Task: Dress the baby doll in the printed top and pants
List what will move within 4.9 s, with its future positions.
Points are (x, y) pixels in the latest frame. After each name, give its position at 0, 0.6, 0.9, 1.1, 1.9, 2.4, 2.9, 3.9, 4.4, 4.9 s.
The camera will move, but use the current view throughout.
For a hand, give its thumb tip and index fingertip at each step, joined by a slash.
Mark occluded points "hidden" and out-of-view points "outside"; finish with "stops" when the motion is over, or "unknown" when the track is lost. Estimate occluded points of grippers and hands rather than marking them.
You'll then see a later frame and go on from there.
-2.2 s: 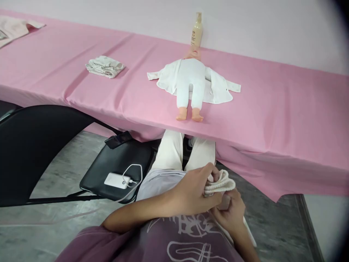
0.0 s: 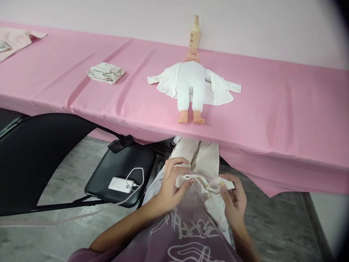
white printed baby pants: (210, 191) (209, 188) (209, 188) (210, 186) (218, 191) (219, 191) (218, 183) (222, 183) (230, 184) (226, 183)
left hand: (192, 177)/(190, 174) (194, 176)/(192, 172) (193, 175)/(191, 171) (193, 174)/(191, 170) (205, 185)/(207, 180) (210, 184)/(208, 184) (211, 182)/(215, 182) (224, 189)/(224, 181) (237, 193)/(234, 175) (242, 192)/(231, 174)
right hand: (219, 186)/(221, 178) (209, 191)/(214, 179) (211, 187)/(216, 175) (219, 183)/(220, 173) (232, 182)/(232, 181) (232, 183)/(233, 180) (213, 183)/(211, 183) (221, 191)/(225, 191) (239, 208)/(234, 186) (238, 200)/(235, 201)

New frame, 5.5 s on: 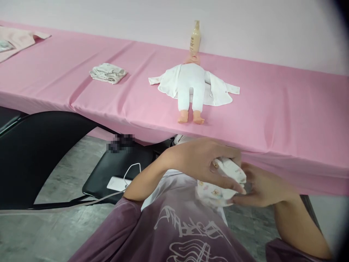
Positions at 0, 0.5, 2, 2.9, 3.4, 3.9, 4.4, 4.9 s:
white printed baby pants: (222, 182) (215, 182) (214, 176) (230, 175) (241, 123) (200, 111) (191, 124) (191, 126)
left hand: (239, 196)/(232, 176) (228, 169)/(232, 168) (216, 182)/(224, 171) (218, 182)/(221, 169) (226, 148)/(225, 126) (187, 101)/(186, 100) (177, 115)/(177, 115) (178, 117)/(180, 120)
right hand: (229, 204)/(221, 193) (220, 196)/(214, 185) (221, 202)/(217, 195) (269, 237)/(236, 200) (242, 149)/(232, 117) (196, 95)/(198, 98) (184, 113)/(187, 113) (186, 117)/(186, 105)

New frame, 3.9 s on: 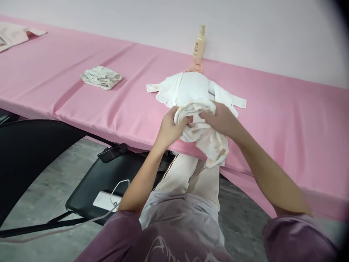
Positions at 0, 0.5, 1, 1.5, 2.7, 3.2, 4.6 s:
white printed baby pants: (203, 131) (191, 143) (191, 144) (198, 134) (198, 129) (197, 126) (198, 126)
left hand: (188, 118)/(187, 117) (175, 132)/(175, 131) (176, 134)/(179, 136) (179, 113)/(177, 113) (198, 111)/(196, 107) (201, 105)/(198, 105) (198, 118)/(199, 110)
right hand: (199, 114)/(201, 116) (184, 129)/(187, 129) (186, 134)/(186, 119) (189, 120)/(190, 116) (202, 114)/(199, 115) (200, 115)/(194, 115) (199, 108)/(194, 104)

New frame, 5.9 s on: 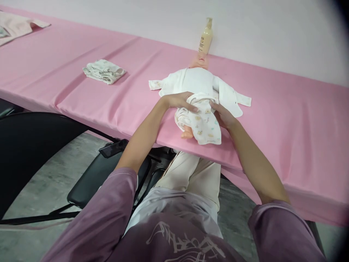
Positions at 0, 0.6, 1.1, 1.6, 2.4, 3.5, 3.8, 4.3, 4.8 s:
white printed baby pants: (199, 118) (198, 116) (198, 115) (197, 113) (198, 113) (202, 117) (207, 123) (208, 131) (209, 131)
left hand: (199, 114)/(203, 108) (200, 112)/(204, 106) (202, 111)/(208, 102) (200, 114)/(204, 109) (197, 118)/(202, 110) (202, 115)/(205, 110) (200, 120)/(204, 117) (199, 124)/(204, 119) (200, 128)/(203, 119)
right hand: (208, 101)/(195, 102) (206, 106)/(198, 107) (203, 117)/(198, 112) (206, 107)/(199, 109) (209, 110)/(205, 112) (201, 117)/(207, 114) (202, 127)/(209, 130) (206, 136)/(215, 139) (210, 136)/(215, 137)

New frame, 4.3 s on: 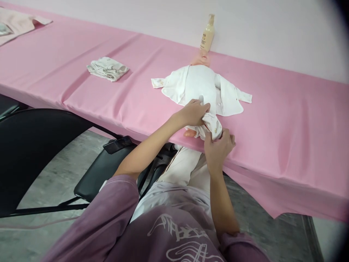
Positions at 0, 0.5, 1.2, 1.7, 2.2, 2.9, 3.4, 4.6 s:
white printed baby pants: (209, 127) (210, 127) (208, 124) (208, 122) (206, 121) (206, 119) (207, 116) (200, 119)
left hand: (201, 120)/(205, 115) (201, 124)/(204, 115) (205, 121)/(206, 109) (202, 126)/(206, 108) (201, 124)/(206, 105) (200, 125)/(207, 104) (201, 117)/(205, 108) (186, 110)/(186, 106)
right hand: (208, 132)/(215, 135) (211, 132)/(216, 132) (210, 127)/(211, 123) (210, 125)/(213, 119) unknown

